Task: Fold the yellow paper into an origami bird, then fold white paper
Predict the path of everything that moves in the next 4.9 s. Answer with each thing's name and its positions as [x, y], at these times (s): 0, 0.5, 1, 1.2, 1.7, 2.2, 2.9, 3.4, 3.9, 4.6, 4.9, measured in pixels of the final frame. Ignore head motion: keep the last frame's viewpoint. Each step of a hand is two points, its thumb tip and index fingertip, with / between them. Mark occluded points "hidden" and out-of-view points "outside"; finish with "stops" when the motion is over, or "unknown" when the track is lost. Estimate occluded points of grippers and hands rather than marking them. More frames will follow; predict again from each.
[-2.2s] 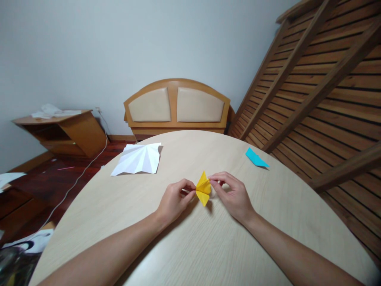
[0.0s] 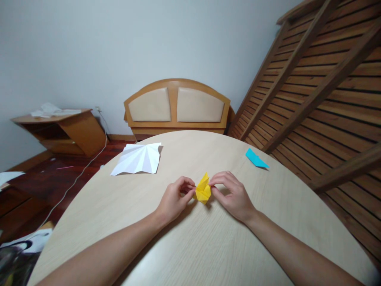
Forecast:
yellow origami bird: [204, 190] [203, 188] [202, 187] [202, 187] [202, 189] [203, 191] [206, 192] [206, 193] [207, 194] [207, 197] [207, 198]
left hand: [195, 190]/[195, 187] [193, 190]/[195, 188] [193, 190]/[195, 188] [194, 191]/[196, 189] [194, 191]/[195, 188] [196, 192]/[197, 189] [195, 196]/[207, 185] [194, 197]/[207, 187] [197, 197]/[203, 193] stops
right hand: [213, 185]/[209, 186] [212, 187]/[209, 187] [208, 187]/[208, 183] [208, 186]/[208, 181] [211, 180]/[209, 175] [208, 183]/[209, 179] [211, 183]/[207, 182] [211, 186]/[204, 184] [210, 183]/[212, 182] [206, 186]/[210, 185] [206, 188]/[210, 186]

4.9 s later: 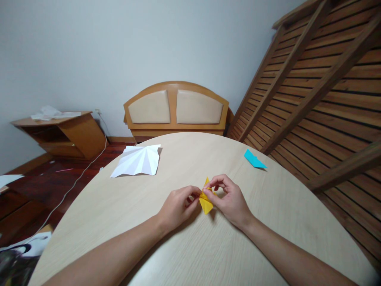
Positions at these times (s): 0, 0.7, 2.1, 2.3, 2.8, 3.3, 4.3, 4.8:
yellow origami bird: [206, 199] [201, 186] [267, 171] stops
creased white paper: [138, 160] [138, 160] [138, 160] [138, 160] [138, 160] [191, 199] [209, 216] [207, 212]
left hand: [198, 199]/[203, 196] [194, 190]/[195, 186] [192, 191]/[194, 183] [190, 188]/[191, 180] [171, 173]/[166, 167] [199, 200]/[203, 192] [205, 212]/[198, 185] [197, 203]/[193, 181]
right hand: [205, 189]/[208, 187] [206, 184]/[207, 187] [271, 170]/[275, 170] [271, 166]/[278, 165] [219, 186]/[217, 174] [216, 175]/[212, 174] [206, 192]/[208, 175] [200, 198]/[201, 180]

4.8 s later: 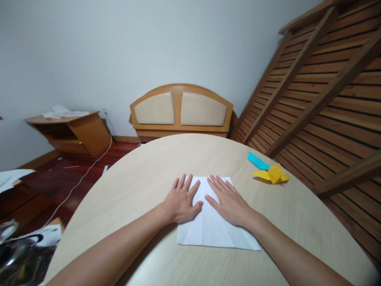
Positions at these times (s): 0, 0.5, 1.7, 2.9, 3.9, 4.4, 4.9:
creased white paper: [212, 211] [213, 222] [205, 185] [203, 179] [198, 187] stops
left hand: [201, 202]/[198, 181] [202, 204]/[211, 186] [188, 186]/[191, 171] [197, 191]/[202, 187] [204, 209]/[207, 198] [203, 216]/[208, 195] [206, 218]/[211, 197]
right hand: [205, 197]/[205, 180] [208, 208]/[200, 192] [205, 222]/[197, 202] [212, 192]/[208, 184] [211, 199]/[205, 188] [210, 210]/[206, 186] [219, 187]/[218, 175]

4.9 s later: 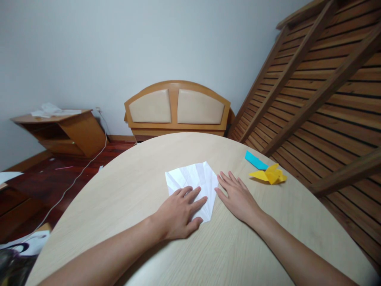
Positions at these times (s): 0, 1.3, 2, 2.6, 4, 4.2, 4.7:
creased white paper: [192, 191] [191, 192] [192, 192] [191, 186] [188, 183] [191, 187] [194, 188]
left hand: [202, 222]/[207, 199] [193, 235]/[208, 208] [193, 222]/[207, 208] [196, 197]/[198, 206] [198, 206]/[205, 193] [198, 211]/[207, 201] [197, 214]/[208, 206]
right hand: [216, 189]/[215, 175] [212, 197]/[203, 196] [216, 200]/[204, 199] [212, 202]/[206, 201] [211, 215]/[201, 194] [212, 209]/[203, 194] [212, 196]/[209, 179]

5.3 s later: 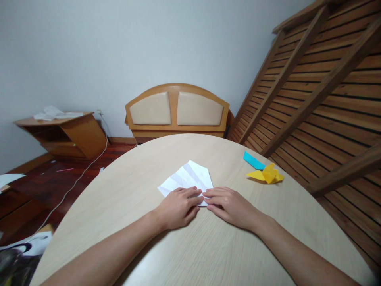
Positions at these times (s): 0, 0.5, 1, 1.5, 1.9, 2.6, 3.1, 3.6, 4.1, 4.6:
creased white paper: [188, 187] [184, 186] [184, 185] [190, 180] [196, 178] [201, 181] [204, 183] stops
left hand: [198, 208]/[203, 203] [196, 207]/[200, 206] [192, 197]/[197, 195] [202, 209]/[204, 206] [196, 200]/[200, 192] [200, 203]/[201, 187] [195, 203]/[197, 184] [196, 216]/[197, 184] [197, 214]/[198, 185] [198, 219]/[202, 189]
right hand: [209, 207]/[202, 204] [210, 203]/[206, 206] [208, 199]/[206, 198] [210, 199]/[203, 196] [210, 203]/[201, 195] [205, 215]/[199, 196] [207, 214]/[195, 207] [208, 208]/[197, 208] [207, 207]/[197, 209] [209, 205]/[202, 208]

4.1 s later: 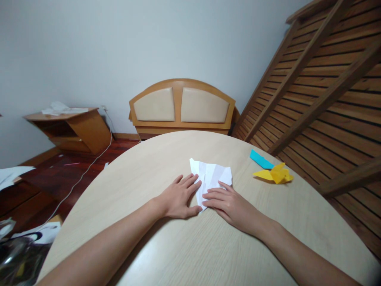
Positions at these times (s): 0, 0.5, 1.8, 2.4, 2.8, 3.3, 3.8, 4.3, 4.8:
left hand: [202, 211]/[202, 183] [202, 217]/[206, 187] [206, 216]/[210, 187] [206, 216]/[208, 182] [206, 217]/[211, 189] [203, 214]/[211, 189] [204, 215]/[211, 190] stops
right hand: [212, 205]/[201, 206] [214, 203]/[207, 206] [210, 202]/[204, 191] [209, 201]/[207, 186] [211, 200]/[207, 187] [210, 199]/[207, 193] [211, 200]/[208, 189] [208, 201]/[210, 180] [205, 204]/[210, 179]

